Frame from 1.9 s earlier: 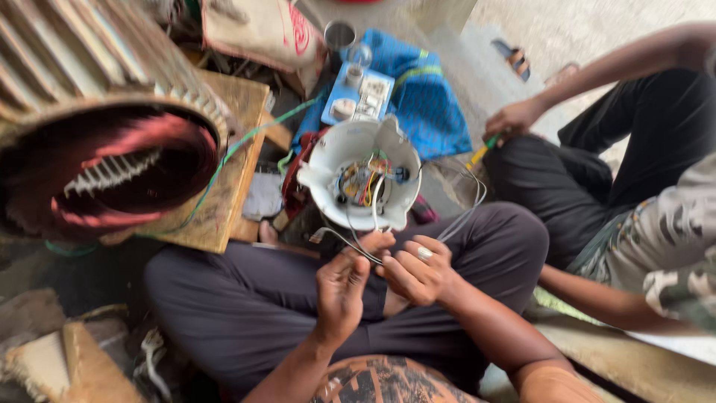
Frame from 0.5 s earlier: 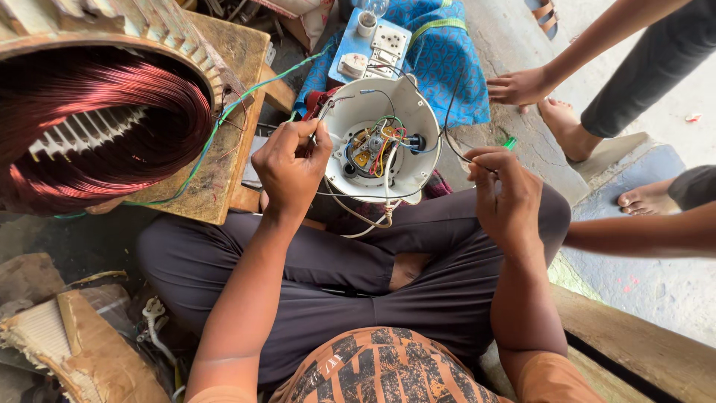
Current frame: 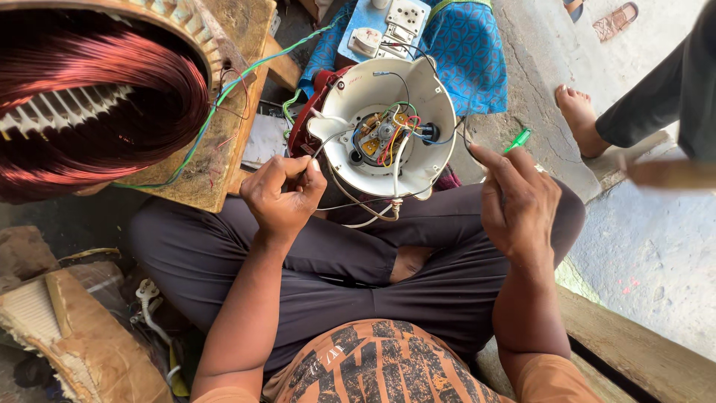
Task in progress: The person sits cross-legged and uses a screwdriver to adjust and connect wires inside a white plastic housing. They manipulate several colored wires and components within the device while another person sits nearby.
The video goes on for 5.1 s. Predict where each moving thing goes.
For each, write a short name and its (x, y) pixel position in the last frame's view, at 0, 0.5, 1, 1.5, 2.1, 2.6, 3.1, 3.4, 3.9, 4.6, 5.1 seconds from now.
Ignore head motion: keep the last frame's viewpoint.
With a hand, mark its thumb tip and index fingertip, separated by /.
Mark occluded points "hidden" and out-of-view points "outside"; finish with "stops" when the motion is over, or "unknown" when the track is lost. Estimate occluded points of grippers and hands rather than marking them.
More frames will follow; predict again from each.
thin dark test lead wire: (308, 166) (319, 186) (326, 186) (319, 185) (321, 185) (320, 187) (321, 187) (318, 188) (330, 180) (325, 179) (321, 180)
thin dark test lead wire: (474, 157) (454, 141) (434, 151) (415, 153) (413, 151) (400, 118) (405, 114) (407, 114) (409, 112) (491, 152) (479, 161)
left hand: (313, 160)/(303, 167) (332, 174)/(324, 181) (337, 174)/(324, 182) (333, 171)/(321, 182) (334, 172)/(320, 181) (334, 174)/(318, 184) (332, 174)/(318, 184) (331, 172)/(319, 182) (341, 164)/(330, 172) stops
right hand: (489, 170)/(475, 147) (460, 145)/(453, 139) (435, 154)/(428, 150) (418, 155)/(412, 153) (415, 154)/(409, 149) (403, 119)/(397, 112) (408, 116)/(403, 111) (409, 114)/(406, 109) (411, 115)/(406, 109) (481, 135)/(486, 136) (469, 158)/(473, 158)

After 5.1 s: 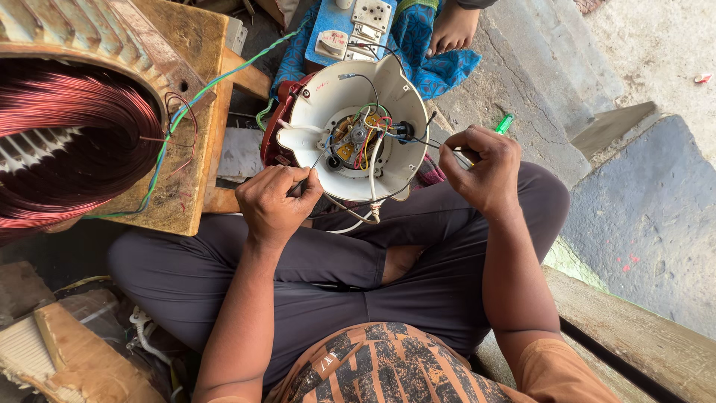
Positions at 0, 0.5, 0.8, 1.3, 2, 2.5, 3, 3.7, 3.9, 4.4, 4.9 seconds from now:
thin dark test lead wire: (456, 151) (448, 151) (447, 148) (447, 150) (448, 160) (445, 158) (441, 150) (418, 124) (425, 118) stops
left hand: (314, 168)/(305, 176) (313, 169)/(305, 178) (305, 170)/(296, 179) (323, 182)/(314, 189) (316, 177)/(306, 186) (310, 173)/(298, 182) (316, 174)/(307, 188) (315, 176)/(305, 187) (314, 174)/(305, 184) (309, 176)/(297, 191) (305, 176)/(294, 188)
right hand: (446, 149)/(451, 149) (437, 150)/(445, 149) (437, 145)/(443, 146) (433, 147)/(439, 145) (440, 158)/(445, 160) (436, 155)/(443, 157) (432, 146)/(438, 149) (409, 121)/(414, 121) (413, 116)/(418, 115) stops

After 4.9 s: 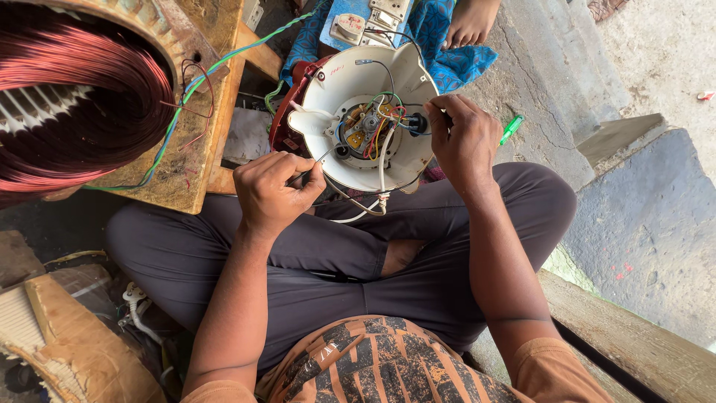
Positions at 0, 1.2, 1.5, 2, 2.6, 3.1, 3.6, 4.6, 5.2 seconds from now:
thin dark test lead wire: (302, 178) (313, 167) (310, 158) (319, 153) stops
thin dark test lead wire: (441, 109) (381, 192) (338, 198) (333, 182) (330, 177) (328, 178) (327, 182) (331, 180) (328, 176)
left hand: (316, 161)/(304, 173) (307, 170)/(314, 166) (305, 156)/(312, 152) (314, 145)/(320, 141) stops
right hand: (428, 106)/(434, 108) (376, 197)/(369, 182) (415, 128)/(416, 124) (408, 124)/(409, 122) (408, 123)/(417, 122) (405, 122)/(407, 122) (407, 126)/(414, 127) (408, 130)/(408, 128) (411, 133)/(410, 125)

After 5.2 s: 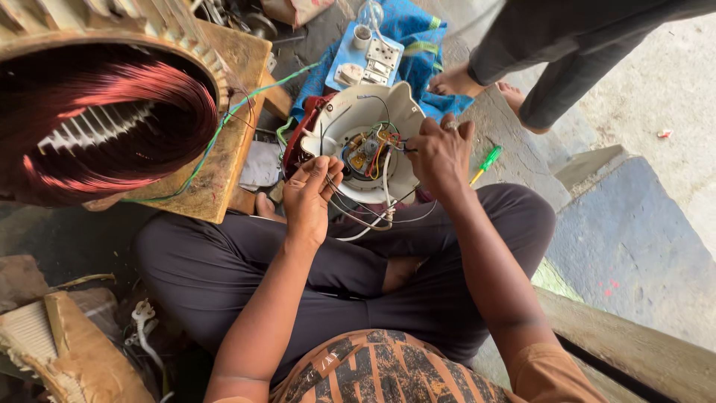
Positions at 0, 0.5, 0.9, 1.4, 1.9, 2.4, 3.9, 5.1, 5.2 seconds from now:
thin dark test lead wire: (326, 170) (326, 170) (345, 194) (314, 173) (376, 140) (351, 137) (388, 138) stops
thin dark test lead wire: (336, 194) (337, 196) (363, 206) (475, 179) (447, 180) (449, 175) (446, 179) (429, 186) (429, 185)
left hand: (321, 164)/(326, 161) (324, 164)/(329, 162) (340, 190)/(345, 182) (327, 165)/(324, 161) (390, 131)/(382, 135) (370, 122)/(359, 131) (399, 131)/(391, 133) stops
right hand: (409, 158)/(409, 150) (402, 156)/(405, 150) (350, 209)/(354, 197) (469, 172)/(472, 168) (441, 174)/(445, 178) (443, 169)/(448, 176) (439, 168)/(443, 173) (421, 175)/(428, 183) (421, 175)/(429, 183)

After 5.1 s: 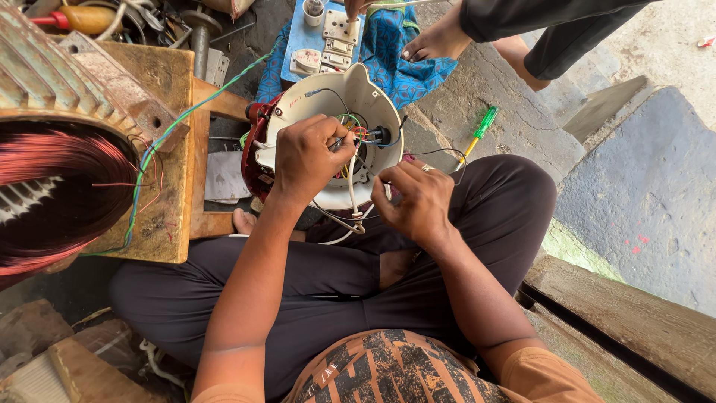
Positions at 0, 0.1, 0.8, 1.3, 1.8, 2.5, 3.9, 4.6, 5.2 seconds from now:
thin dark test lead wire: (337, 143) (335, 144) (262, 183) (278, 185) (277, 185) (278, 187) (275, 190) (276, 189) (274, 195)
thin dark test lead wire: (387, 188) (387, 187) (392, 187) (360, 188) (369, 192) (400, 182) (399, 178) stops
left hand: (351, 136)/(338, 139) (350, 135)/(337, 140) (278, 170)/(265, 178) (290, 172)/(278, 180) (289, 172)/(277, 181) (291, 174)/(277, 182) (289, 175)/(276, 183) (288, 176)/(276, 183) (287, 181)/(274, 188)
right hand: (376, 178)/(385, 185) (376, 178)/(386, 185) (384, 181)/(390, 187) (346, 178)/(355, 183) (356, 180)/(365, 189) (388, 172)/(397, 178) (387, 167)/(392, 168) stops

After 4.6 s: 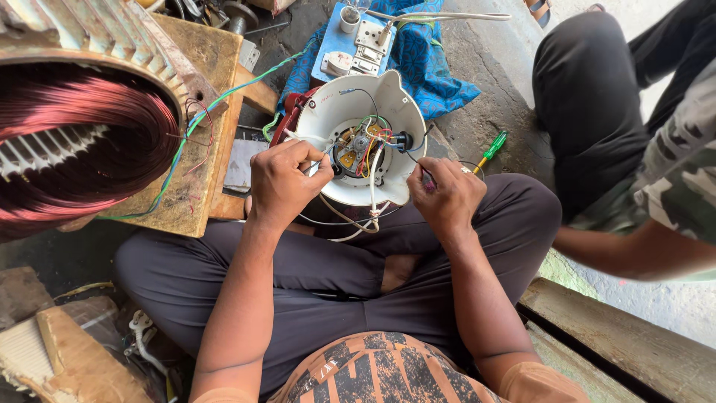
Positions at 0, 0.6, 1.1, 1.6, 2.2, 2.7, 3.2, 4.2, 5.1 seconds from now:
thin dark test lead wire: (312, 168) (310, 173) (307, 179) (306, 175) (314, 175) (315, 176) (315, 177) (376, 209) (371, 194)
thin dark test lead wire: (427, 175) (430, 176) (429, 177) (400, 194) (379, 193) (379, 192) (379, 191) (401, 210) (398, 198)
left hand: (326, 157)/(314, 162) (324, 162)/(312, 166) (319, 172)/(308, 174) (320, 169)/(307, 170) (327, 162)/(314, 169) (328, 166)/(316, 170) (329, 168)/(318, 171) (369, 197)/(376, 193) (386, 196)/(388, 178)
right hand: (417, 167)/(422, 166) (420, 166)/(424, 167) (420, 168)/(423, 167) (395, 181)/(397, 185) (373, 182)/(375, 183) (373, 181)/(376, 183) (372, 181)/(374, 183) (396, 203)/(405, 204) (390, 193)/(396, 183)

